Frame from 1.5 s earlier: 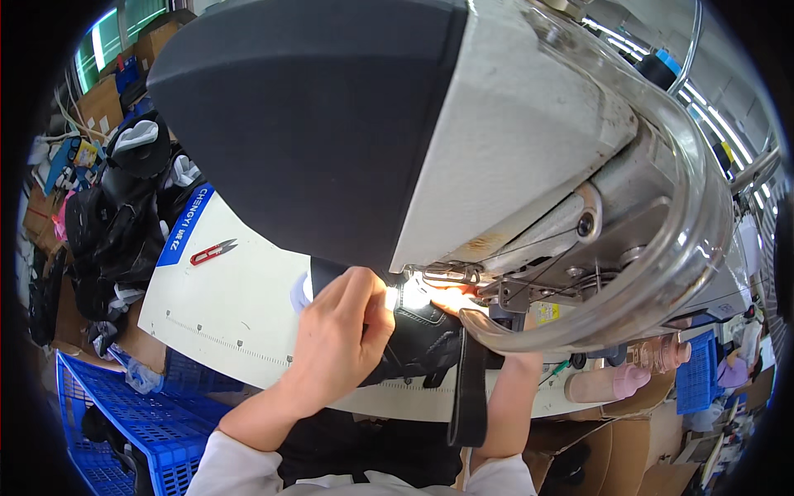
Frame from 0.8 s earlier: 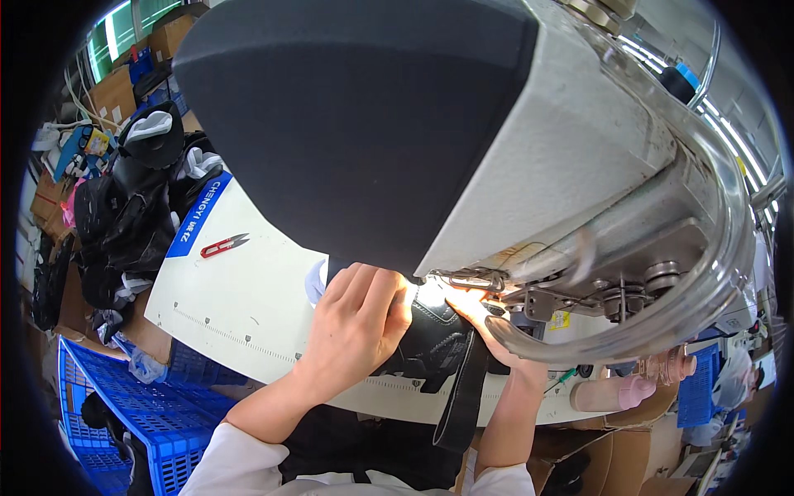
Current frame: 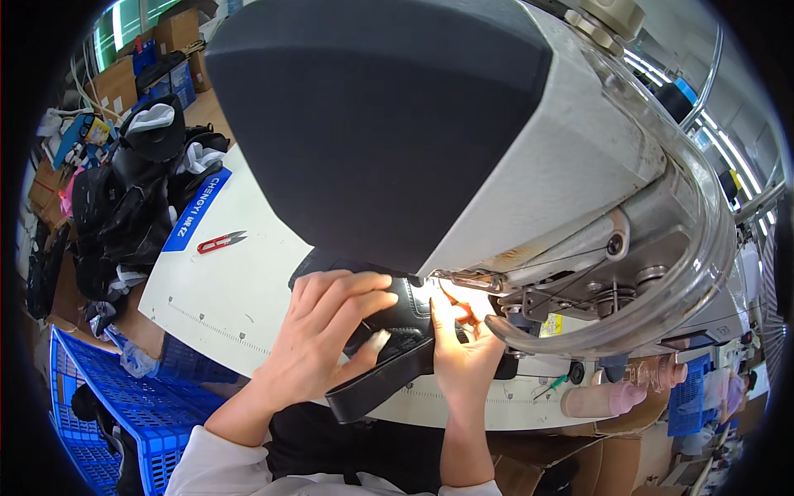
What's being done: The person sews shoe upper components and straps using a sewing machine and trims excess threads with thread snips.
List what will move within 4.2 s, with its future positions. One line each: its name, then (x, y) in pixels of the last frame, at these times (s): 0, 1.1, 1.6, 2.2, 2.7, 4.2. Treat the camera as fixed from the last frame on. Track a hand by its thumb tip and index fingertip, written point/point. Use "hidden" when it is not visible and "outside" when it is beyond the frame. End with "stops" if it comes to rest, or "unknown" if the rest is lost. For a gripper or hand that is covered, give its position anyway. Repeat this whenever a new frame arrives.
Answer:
black shoe upper with strap: (399, 320) (393, 308) (393, 315) (392, 315) (370, 304) (370, 296)
left hand: (372, 343)/(387, 298) (390, 342)/(409, 332) (374, 339)/(392, 324) (378, 335)/(396, 316) (425, 362)/(436, 331) (400, 352)/(415, 311)
right hand: (439, 310)/(445, 296) (454, 265)/(453, 262) (446, 289)/(455, 284) (446, 289)/(455, 281) unknown

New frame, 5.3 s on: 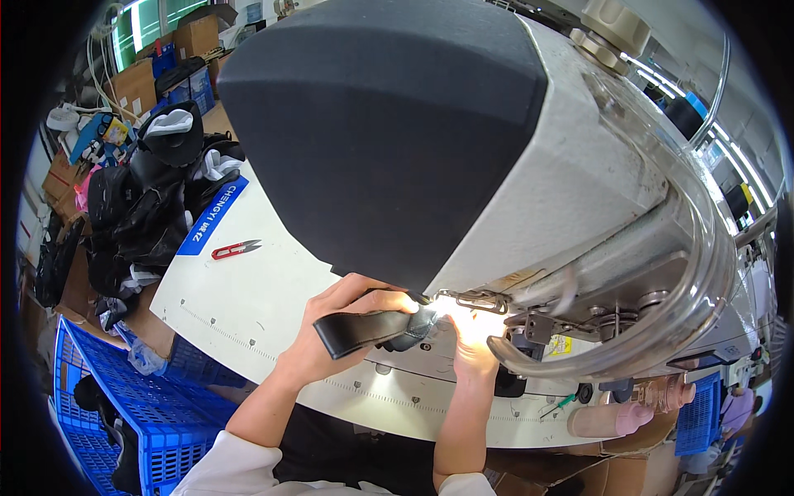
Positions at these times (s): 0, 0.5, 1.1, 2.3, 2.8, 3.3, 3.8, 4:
left hand: (385, 325)/(404, 302) (370, 316)/(400, 292) (374, 323)/(398, 293) (380, 314)/(386, 289) (379, 309)/(387, 283) (380, 324)/(398, 296) (385, 331)/(409, 302) (383, 327)/(406, 299)
right hand: (454, 307)/(466, 297) (451, 305)/(465, 297) (433, 316)/(439, 303) (447, 309)/(463, 299) (450, 302)/(466, 293) (456, 309)/(469, 297) (444, 316)/(458, 298) (438, 321)/(451, 301)

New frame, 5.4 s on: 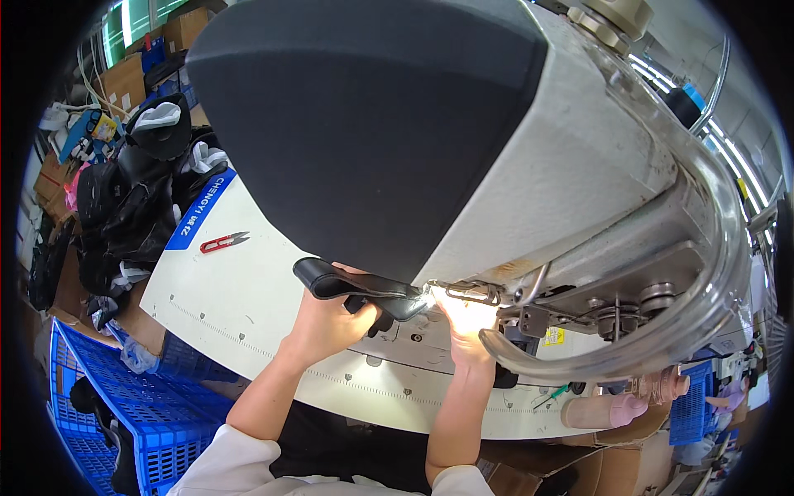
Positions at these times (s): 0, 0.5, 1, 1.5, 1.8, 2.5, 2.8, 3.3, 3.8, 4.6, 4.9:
black shoe upper with strap: (387, 304) (384, 303) (385, 286) (321, 266) (317, 289) (313, 300) (312, 288) (300, 289) (304, 289) (310, 287) (287, 282)
red thread snips: (223, 242) (223, 242) (223, 242) (223, 242) (223, 245) (219, 276) (315, 329) (350, 342) (360, 346) (288, 327) (206, 317)
left hand: (374, 305)/(379, 286) (370, 302)/(378, 282) (373, 296)/(381, 273) (351, 352)/(346, 311) (217, 268)/(218, 249) (208, 283)/(212, 271) (297, 338)/(311, 308) (335, 356)/(345, 319) (341, 361)/(349, 329) (284, 345)/(284, 308) (198, 329)/(187, 296)
right hand: (442, 296)/(455, 289) (443, 289)/(454, 281) (458, 280)/(462, 274) (340, 349)/(369, 312) (379, 340)/(402, 310) (390, 351)/(397, 352) (390, 357)/(397, 358) (388, 360)/(401, 339) (403, 343)/(409, 341) (337, 360)/(369, 327) (305, 328)/(319, 303)

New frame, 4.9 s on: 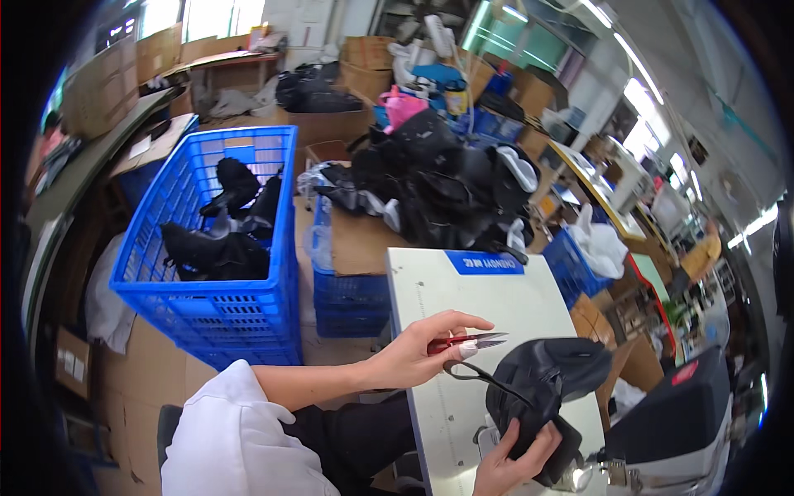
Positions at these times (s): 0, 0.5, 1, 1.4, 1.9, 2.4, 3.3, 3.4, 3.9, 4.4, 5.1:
black shoe upper with strap: (540, 391) (498, 364) (528, 369) (529, 381) (515, 390) (496, 391) (488, 376) (490, 373) (482, 396) (494, 397) outside
red thread snips: (464, 341) (450, 390) (426, 360) (436, 399) (438, 398) (478, 371) (502, 412) (502, 414) (494, 356) (464, 367) (481, 317)
left hand: (470, 349)/(489, 327) (458, 410)/(483, 395) (425, 378)/(436, 355) (425, 405)/(441, 391) (429, 405)/(440, 395) (477, 375)/(475, 364) (492, 420)/(507, 408) (486, 415)/(501, 404) (481, 358)/(492, 346) (452, 369)/(462, 359) (442, 320)/(458, 297)
right hand: (519, 420)/(540, 417) (482, 417)/(496, 400) (475, 425)/(470, 421) (471, 432)/(469, 428) (458, 441)/(457, 436) (414, 437)/(415, 433) (402, 442)/(400, 433) (403, 445)/(403, 434) (408, 453)/(411, 442) (431, 450)/(427, 440) unknown

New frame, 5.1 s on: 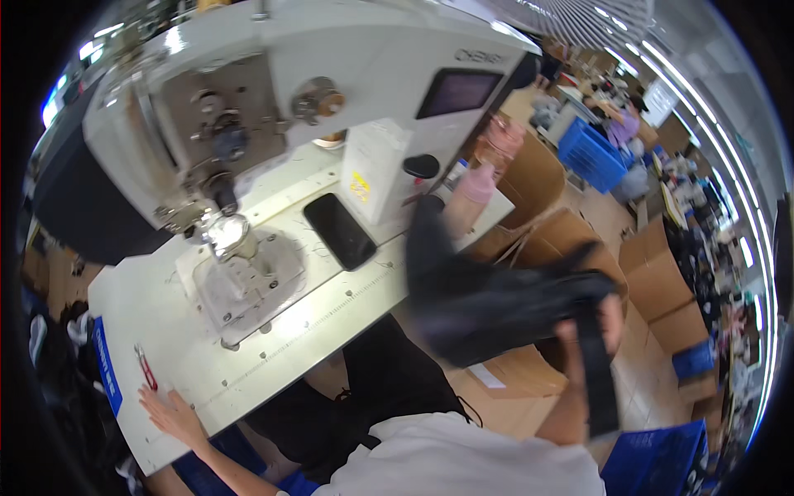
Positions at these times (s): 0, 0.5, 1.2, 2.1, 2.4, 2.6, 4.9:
black shoe upper with strap: hidden hidden (98, 432) (211, 408) (215, 378) (213, 347) (250, 330)
left hand: (167, 392)/(141, 383) (175, 392)/(142, 385) (92, 439)/(80, 425) (152, 394)/(159, 367) (167, 347)/(170, 318) (165, 309)/(169, 293) unknown
right hand: (558, 324)/(578, 287) (597, 174)/(608, 167) (517, 161)/(529, 153) (277, 446)/(246, 410) (280, 418)/(260, 385) (254, 366)/(256, 329) (260, 289)/(263, 282)

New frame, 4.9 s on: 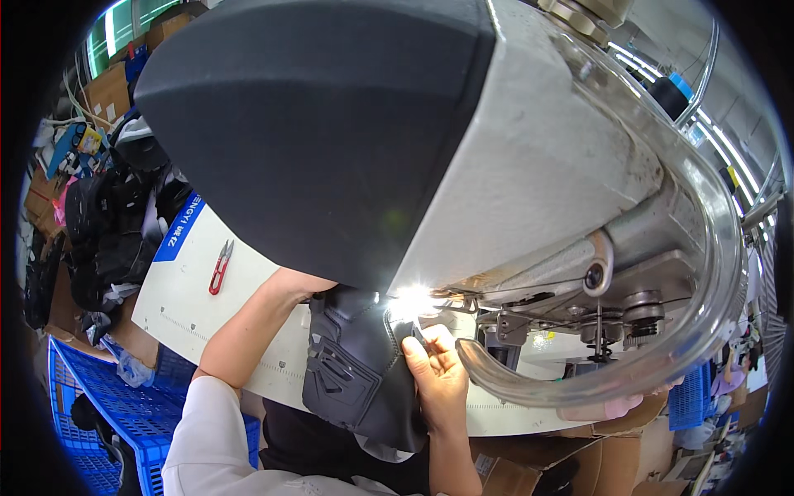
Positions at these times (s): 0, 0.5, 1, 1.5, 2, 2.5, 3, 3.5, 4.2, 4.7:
black shoe upper with strap: (362, 366) (370, 361) (391, 364) (384, 360) (372, 348) (357, 344) (355, 337) (351, 335) (354, 340) (376, 345)
right hand: (404, 346)/(410, 338) (414, 336)/(424, 327) (442, 338)/(453, 327) (437, 322)/(439, 327) (428, 321)/(430, 325) (414, 319)/(412, 329) (400, 333)/(401, 328) (395, 341)/(421, 318) (398, 339)/(425, 315) (432, 340)/(441, 315)

